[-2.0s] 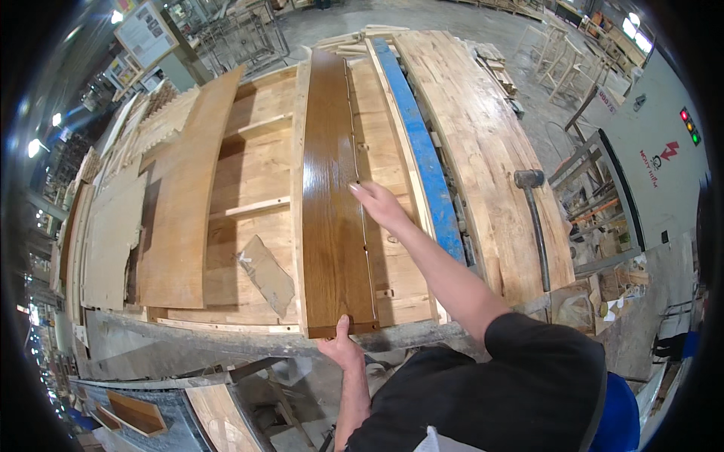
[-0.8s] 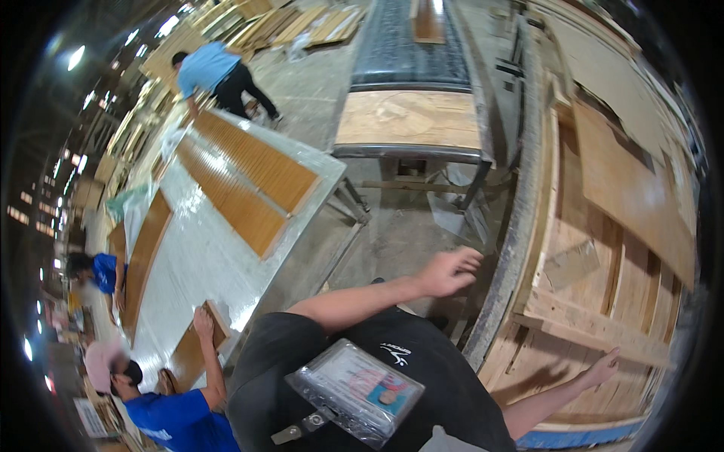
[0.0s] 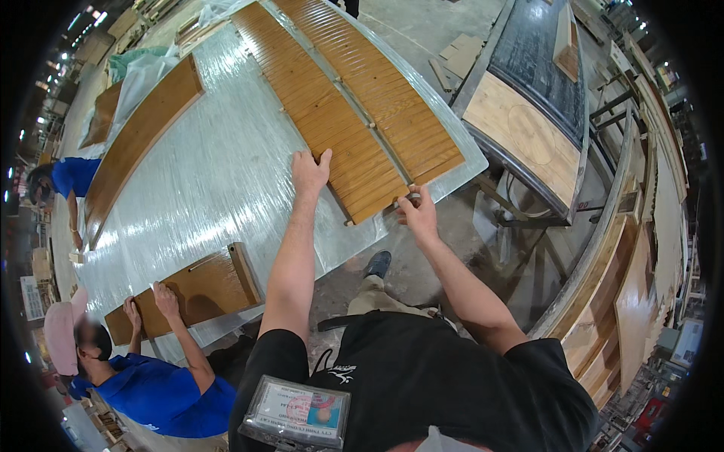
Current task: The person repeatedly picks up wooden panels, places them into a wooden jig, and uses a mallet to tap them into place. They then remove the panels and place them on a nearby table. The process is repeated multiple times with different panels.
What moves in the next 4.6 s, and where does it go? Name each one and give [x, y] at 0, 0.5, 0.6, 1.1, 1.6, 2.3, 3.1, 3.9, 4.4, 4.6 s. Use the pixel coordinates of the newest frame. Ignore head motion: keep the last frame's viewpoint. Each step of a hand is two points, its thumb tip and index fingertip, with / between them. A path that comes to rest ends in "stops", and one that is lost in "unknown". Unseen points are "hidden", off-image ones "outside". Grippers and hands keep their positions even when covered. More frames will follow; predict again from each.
grooved varnished wooden panel: [313, 111] [335, 138] [345, 143] [563, 247] [666, 365] outside [558, 447] stops
left hand: [328, 154]/[313, 158] [342, 223]/[334, 231] [303, 184]/[307, 194] [346, 94]/[366, 93] [659, 320]/[671, 268] [543, 387]/[543, 378] [507, 383]/[512, 373] [510, 385]/[512, 377] [515, 378]/[509, 374] [516, 380]/[508, 380]
right hand: [400, 199]/[408, 192] [448, 263]/[447, 270] [463, 268]/[464, 274] [521, 333]/[537, 319] [594, 389]/[620, 375] [557, 451]/outside [538, 426]/[520, 427] [542, 425]/[528, 426] [543, 426]/[532, 431] outside

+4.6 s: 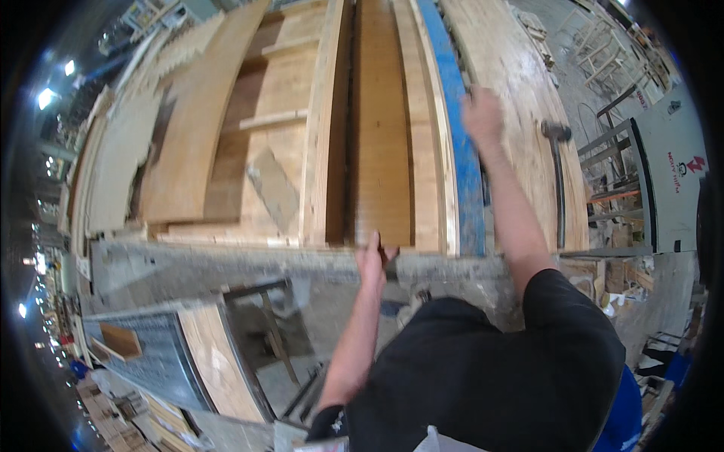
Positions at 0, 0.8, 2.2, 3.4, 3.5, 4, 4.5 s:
right hand: [466, 98]/[477, 91] [511, 139]/[515, 138] [507, 144]/[515, 134] [510, 142]/[516, 133] [510, 142]/[516, 133] [510, 141]/[515, 133] [542, 164]/[556, 154]

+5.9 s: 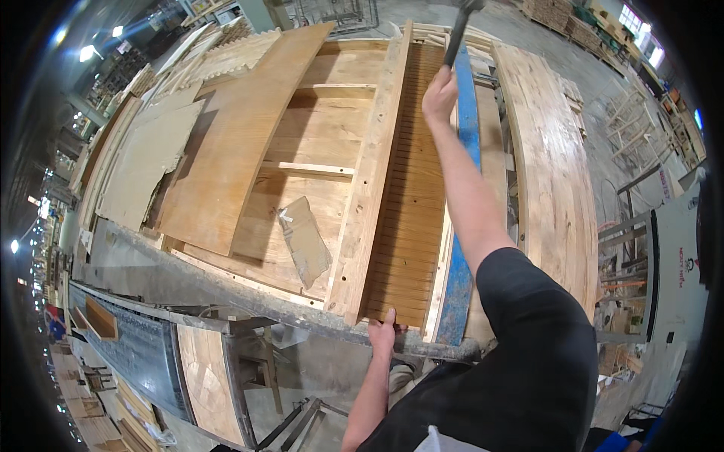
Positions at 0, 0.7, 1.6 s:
smooth varnished wooden panel: [385, 169] [385, 169] [331, 226]
grooved varnished wooden panel: [416, 179] [414, 184] [397, 242]
black rubber mallet: [456, 40] [565, 239] [563, 260]
left hand: [393, 308]/[392, 308] [393, 297]/[396, 301] [340, 380]/[338, 370]
right hand: [441, 71]/[439, 78] [570, 264]/[576, 269] [428, 225]/[427, 219]

